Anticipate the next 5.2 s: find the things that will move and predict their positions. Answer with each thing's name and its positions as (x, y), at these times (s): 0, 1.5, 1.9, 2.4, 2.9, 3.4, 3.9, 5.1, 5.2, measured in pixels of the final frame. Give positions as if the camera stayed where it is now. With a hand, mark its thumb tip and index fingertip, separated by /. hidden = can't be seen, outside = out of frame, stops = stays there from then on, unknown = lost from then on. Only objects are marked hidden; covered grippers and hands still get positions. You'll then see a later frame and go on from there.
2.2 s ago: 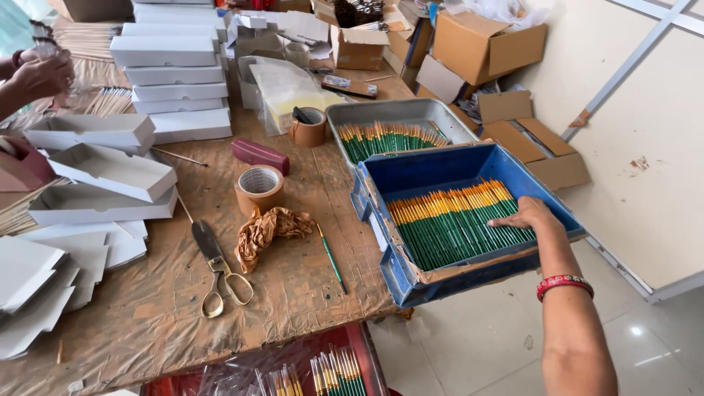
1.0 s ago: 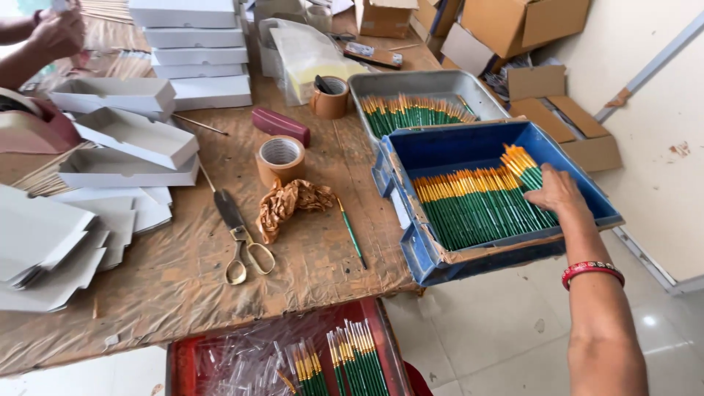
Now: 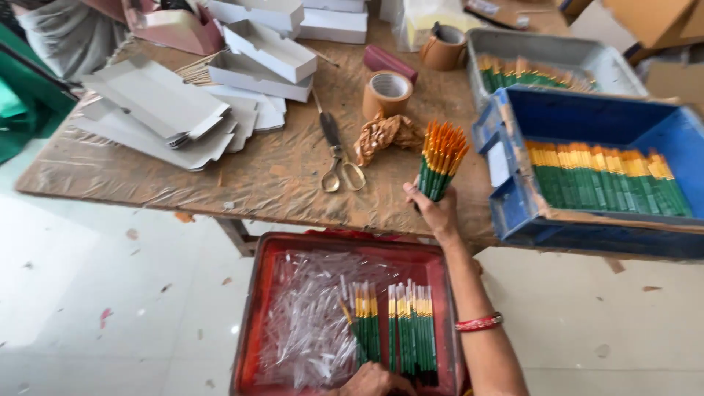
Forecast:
bunch of green paintbrushes with orange bristles: (439, 163) (438, 326) (420, 314) (401, 310) (401, 309) (390, 322) (383, 322) (417, 319) (416, 320)
left hand: (401, 393)/(408, 389) (393, 297)/(396, 276) (385, 296)/(374, 297) (417, 309)/(406, 301) (412, 301)/(407, 295) (399, 298)/(389, 245) (392, 308)/(389, 292) outside outside
right hand: (408, 181)/(413, 187) (406, 330)/(410, 333) (393, 354)/(393, 343) (373, 358)/(376, 344) (369, 344)/(379, 329) (362, 353)/(372, 341) (359, 358)/(369, 349) (382, 346)/(390, 334) (380, 344)/(389, 340)

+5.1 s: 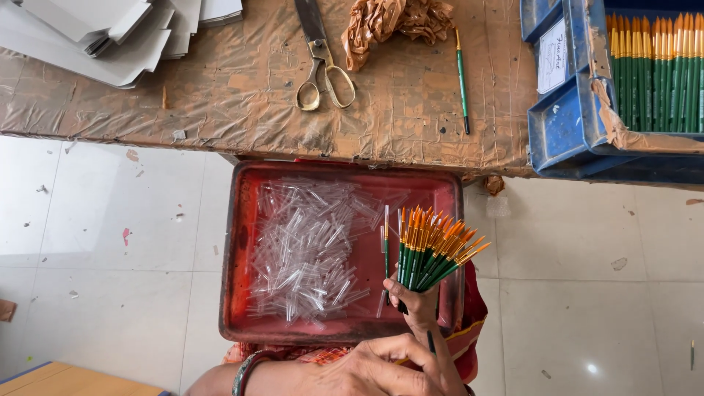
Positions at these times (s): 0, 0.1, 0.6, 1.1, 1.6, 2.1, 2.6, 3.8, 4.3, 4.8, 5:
bunch of green paintbrushes with orange bristles: (429, 253) (428, 254) (483, 267) (484, 272) (492, 282) (478, 283) (476, 283) (490, 269) (482, 295) (446, 283) (472, 285)
single green paintbrush: (431, 343) (431, 344) (409, 242) (445, 250) (457, 253) (428, 269) (425, 271) hidden hidden hidden hidden
single green paintbrush: hidden hidden hidden hidden hidden hidden hidden (451, 257) (435, 278) (426, 269) (406, 264)
left hand: (402, 392)/(424, 386) (399, 390)/(422, 383) (406, 225)/(406, 219) (413, 196)/(411, 197) (394, 232)/(384, 228) (415, 214)/(420, 210) (411, 212)/(423, 216) (385, 245)/(387, 236) (408, 205)/(422, 208) (406, 237)/(401, 242) (412, 246)/(407, 245)
right hand: (387, 281)/(397, 268) (386, 280)/(396, 274) (436, 267)/(439, 267) (439, 263)/(446, 258) (450, 264)/(457, 258) (427, 290)/(429, 275) (424, 289)/(430, 276) (442, 278)/(448, 281) (426, 296)/(436, 287) (423, 278)/(433, 275) (436, 274)/(482, 265)

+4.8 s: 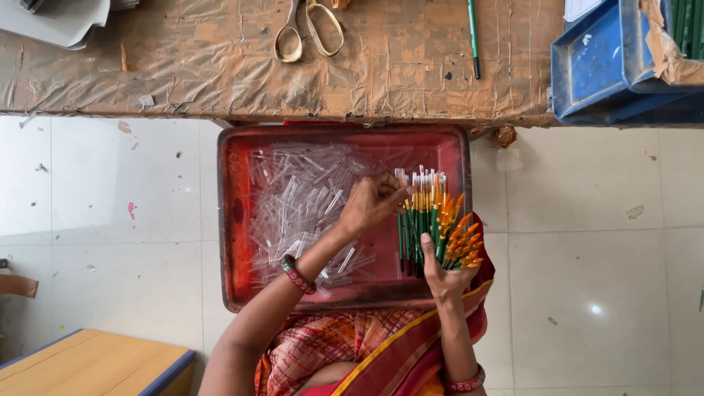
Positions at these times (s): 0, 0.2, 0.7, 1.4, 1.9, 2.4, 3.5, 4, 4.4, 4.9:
bunch of green paintbrushes with orange bristles: (454, 240) (483, 239) (479, 240) (477, 238) (495, 240) (484, 252) (493, 255) (482, 244) (492, 242) (503, 243)
single green paintbrush: (432, 225) (411, 220) hidden hidden hidden hidden hidden hidden hidden hidden
single green paintbrush: hidden (457, 215) (454, 215) (446, 210) (444, 226) (435, 234) hidden hidden hidden hidden
clear plastic brush cap: hidden hidden hidden hidden (432, 161) (417, 159) hidden hidden hidden hidden
clear plastic brush cap: hidden hidden hidden hidden hidden hidden (411, 156) (404, 176) hidden hidden
left hand: (410, 192)/(405, 197) (417, 201)/(411, 200) (395, 179)/(407, 180) (410, 182)/(405, 181) (428, 173)/(436, 162) (419, 174)/(432, 174) (410, 168)/(426, 170) (411, 188)/(404, 192) (410, 206)/(405, 186) (420, 213)/(424, 191)
right hand: (429, 236)/(440, 232) (444, 230)/(495, 217) (442, 234)/(497, 220) (440, 229)/(487, 215) (440, 244)/(449, 231) (431, 253)/(442, 238) (437, 261)/(450, 254) (441, 243)/(448, 247) (449, 240)/(451, 240) (450, 246)/(454, 246)

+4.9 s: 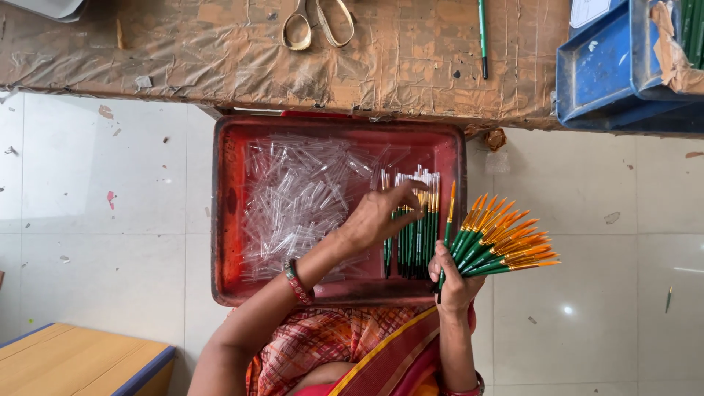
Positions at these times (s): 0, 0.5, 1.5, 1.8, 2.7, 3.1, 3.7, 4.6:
bunch of green paintbrushes with orange bristles: (493, 244) (484, 262) (483, 241) (483, 241) (454, 249) (478, 244) (481, 254) (481, 237)
single green paintbrush: (447, 233) (432, 247) hidden hidden hidden hidden hidden hidden
left hand: (413, 213)/(419, 192) (417, 167)/(427, 172) (398, 234)/(388, 208) (408, 232)/(416, 212) (422, 198)/(416, 198) (397, 215)/(389, 196) (420, 194)/(427, 180) (414, 194)/(407, 193)
right hand: (442, 246)/(445, 247) (430, 265)/(446, 245) (442, 241)/(441, 242) (437, 247)/(439, 242) (427, 247)/(442, 236) (438, 243)/(440, 251) (430, 255)/(436, 252) (441, 239)/(444, 242)

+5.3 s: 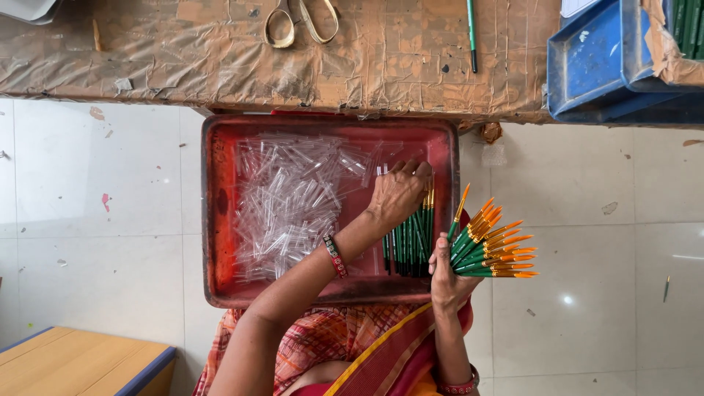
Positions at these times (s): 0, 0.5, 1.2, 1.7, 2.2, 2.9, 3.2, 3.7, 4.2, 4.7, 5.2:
bunch of green paintbrushes with orange bristles: (484, 246) (487, 239) (435, 237) (477, 231) (479, 237) (447, 243) (488, 229) (484, 252) (448, 237) (434, 221) (456, 220)
clear plastic brush cap: hidden hidden hidden hidden hidden hidden hidden (409, 162) (421, 190) hidden hidden
left hand: (427, 183)/(423, 173) (431, 169)/(436, 162) (414, 195)/(410, 197) (376, 248)/(377, 255) (400, 217)/(397, 209) (416, 194)/(412, 193) (412, 198)/(405, 189) (409, 173)/(426, 173) (421, 202)/(416, 203) (395, 251)/(390, 227) (382, 233)/(377, 224)
right hand: (442, 239)/(444, 238) (436, 243)/(438, 240) (420, 239)/(429, 240) (438, 237)/(434, 235) (430, 247)/(432, 242) (418, 244)/(426, 256) (447, 233)/(447, 233) (431, 252)/(436, 248) (425, 240)/(430, 243) (417, 228)/(425, 234) (424, 233)/(418, 231)

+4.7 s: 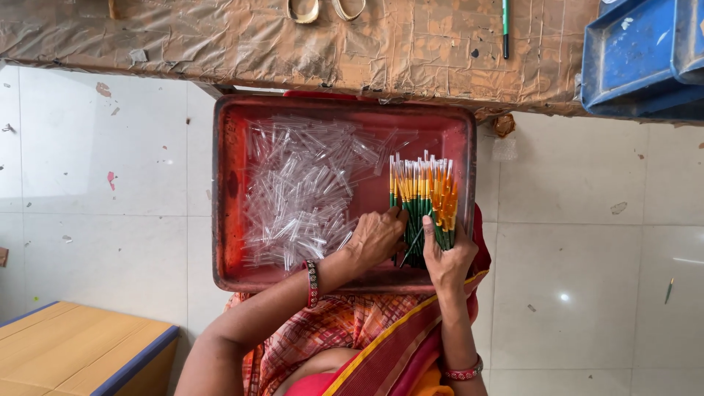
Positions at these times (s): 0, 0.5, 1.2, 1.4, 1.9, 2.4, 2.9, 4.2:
bunch of green paintbrushes with orange bristles: (443, 211) (465, 212) (483, 245) (482, 245) (454, 225) (477, 225) (473, 219) (444, 233)
left hand: (400, 240)/(396, 216) (387, 221)/(382, 212) (417, 153)/(428, 158) (415, 148)/(425, 157) (406, 179)/(399, 178) (399, 174)/(388, 158) (402, 166)/(408, 142) (420, 196)/(417, 198)
right hand: (426, 218)/(432, 224) (432, 223)/(426, 220) (430, 246)/(431, 241) (429, 247)/(429, 241) (424, 226)/(420, 232) (439, 225)/(430, 228) (435, 223)/(427, 226) (418, 235)/(421, 242)

